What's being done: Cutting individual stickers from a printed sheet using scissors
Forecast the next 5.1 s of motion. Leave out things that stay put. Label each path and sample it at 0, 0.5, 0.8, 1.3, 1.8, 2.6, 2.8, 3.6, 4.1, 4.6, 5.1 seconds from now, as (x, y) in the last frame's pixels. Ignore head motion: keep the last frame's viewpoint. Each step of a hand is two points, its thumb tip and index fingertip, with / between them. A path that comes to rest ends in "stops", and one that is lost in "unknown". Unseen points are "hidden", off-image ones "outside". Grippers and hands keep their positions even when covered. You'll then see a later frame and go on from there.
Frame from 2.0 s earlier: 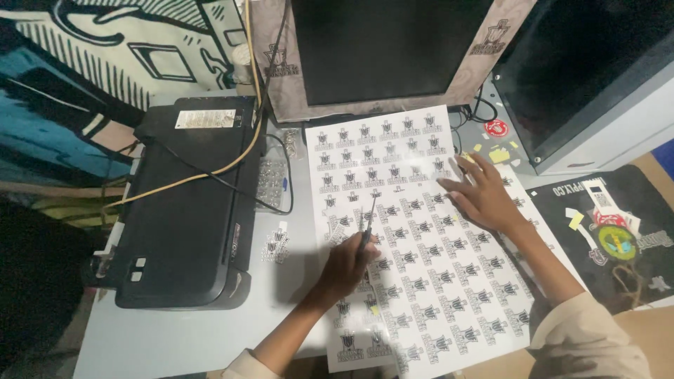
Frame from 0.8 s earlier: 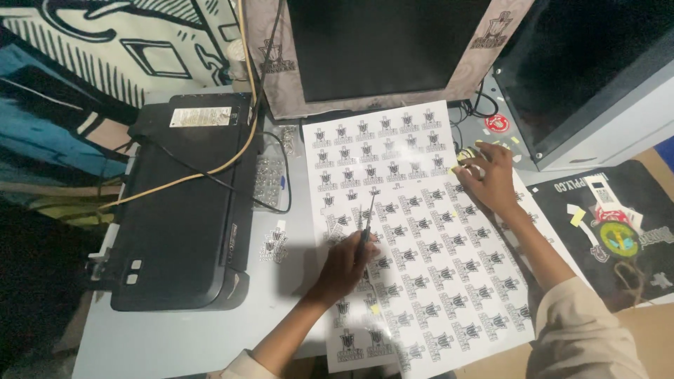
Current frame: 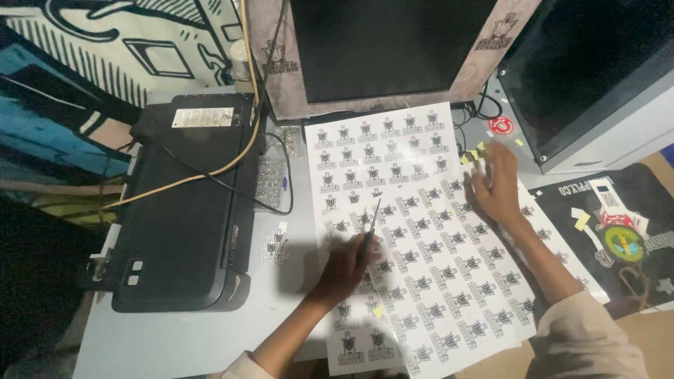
black-handled scissors: (371, 232) (394, 246) (397, 235) (377, 215) (395, 214) (402, 208) (407, 205) (392, 209) (401, 203) (392, 206) (381, 209)
small cut-out logo sticker: hidden hidden (357, 242) (349, 240) (362, 229) (369, 230) (374, 226) (365, 233) (364, 228) (363, 215) (361, 219)
left hand: (376, 250)/(380, 246) (391, 274)/(387, 261) (348, 236)/(345, 232) (348, 237)/(342, 229) (358, 234)/(357, 238) (357, 234)/(354, 235) (349, 229)/(352, 231) (358, 236)/(348, 229) (352, 231)/(356, 227) (353, 221)/(357, 219) (351, 224)/(352, 212)
right hand: (474, 170)/(480, 145) (387, 273)/(380, 267) (396, 254)/(388, 254) (375, 228)/(371, 227) (374, 232)/(379, 213) (381, 225)/(388, 212) (385, 221)/(392, 207) (376, 232)/(379, 214) (391, 213)/(381, 201) (397, 214)/(379, 192) (374, 228)/(372, 203)

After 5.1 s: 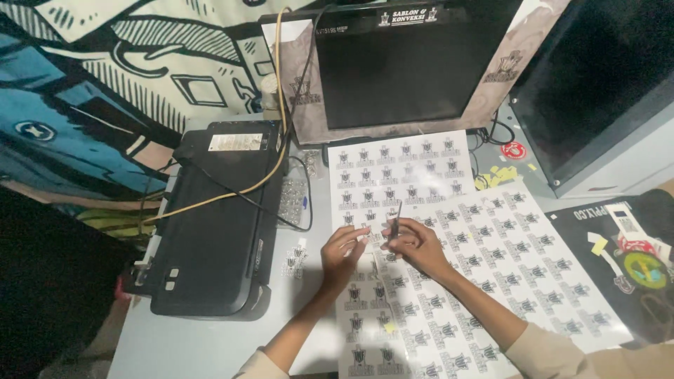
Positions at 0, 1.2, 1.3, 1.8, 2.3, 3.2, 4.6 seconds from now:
black-handled scissors: (395, 227) (398, 236) (398, 234) (394, 252) (394, 261) (396, 265) (399, 213)
small cut-out logo sticker: (376, 236) (372, 238) (368, 237) (370, 237) (366, 240) (377, 253) (376, 202)
left hand: (366, 240)/(367, 229) (364, 238)/(365, 228) (361, 238)/(366, 229) (361, 240)/(363, 230) (370, 249)/(370, 245) (378, 256)/(380, 250) (367, 202)/(362, 194)
right hand: (388, 245)/(387, 222) (383, 257)/(382, 241) (385, 257)/(384, 240) (380, 270)/(380, 267) (390, 281)/(393, 279) (390, 282)/(396, 279) (383, 225)/(383, 226)

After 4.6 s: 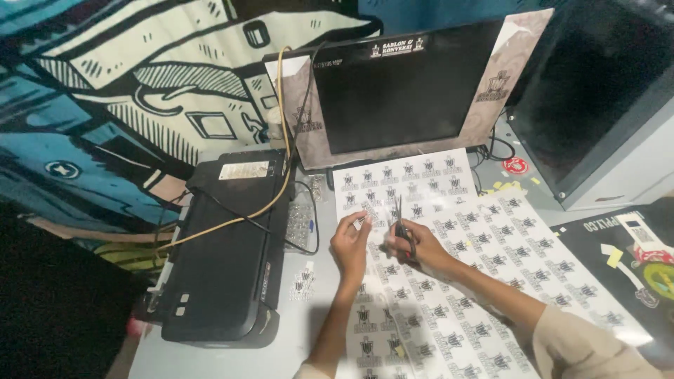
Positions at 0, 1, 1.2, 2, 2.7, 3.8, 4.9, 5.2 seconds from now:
black-handled scissors: (400, 228) (393, 248) (395, 247) (396, 247) (397, 246) (398, 249) stops
small cut-out logo sticker: (377, 218) (374, 225) stops
left hand: (368, 219)/(363, 211) (380, 234)/(359, 234) (386, 236)/(370, 228) (385, 235)/(380, 235) (384, 238)/(380, 239) (388, 236)/(381, 234) (385, 235)/(371, 226) (384, 235)/(369, 223)
right hand: (384, 240)/(385, 241) (381, 260)/(386, 267) (382, 261)/(387, 266) (386, 261)/(388, 266) (387, 261)/(388, 264) (387, 263)/(393, 266) stops

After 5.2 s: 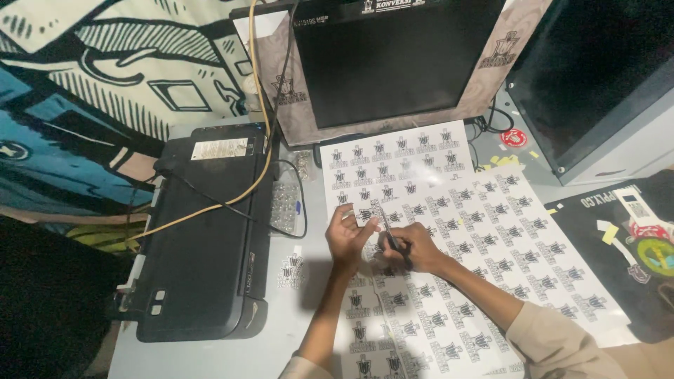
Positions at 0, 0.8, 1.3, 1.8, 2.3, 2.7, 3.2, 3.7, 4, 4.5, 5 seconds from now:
left hand: (378, 221)/(361, 207) (377, 221)/(359, 208) (377, 222)/(360, 209) (379, 226)/(360, 205) (378, 225)/(359, 204) (373, 227)/(355, 203) (377, 228)/(359, 204) (384, 228)/(368, 210) (387, 228)/(379, 220) (385, 229)/(378, 224) (381, 222)/(374, 227)

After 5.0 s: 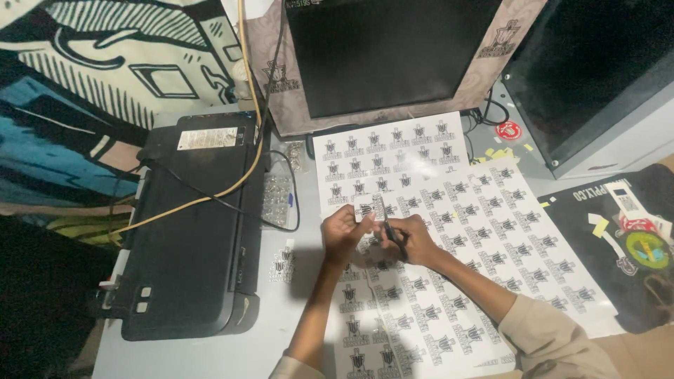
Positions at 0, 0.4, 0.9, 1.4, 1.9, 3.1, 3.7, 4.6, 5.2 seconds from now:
left hand: (377, 216)/(370, 221) (375, 219)/(369, 225) (376, 218)/(368, 225) (378, 216)/(371, 223) (371, 213)/(366, 219) (367, 231)/(364, 230) (368, 232)/(363, 231) (365, 229)/(361, 228) (383, 227)/(380, 224)
right hand: (376, 244)/(385, 243) (378, 253)/(385, 249) (377, 249)/(384, 247) (376, 244)/(385, 244) (374, 245)/(383, 244) (377, 261)/(388, 254) (379, 261)/(388, 255) (375, 257)/(390, 254) (382, 244)/(392, 246)

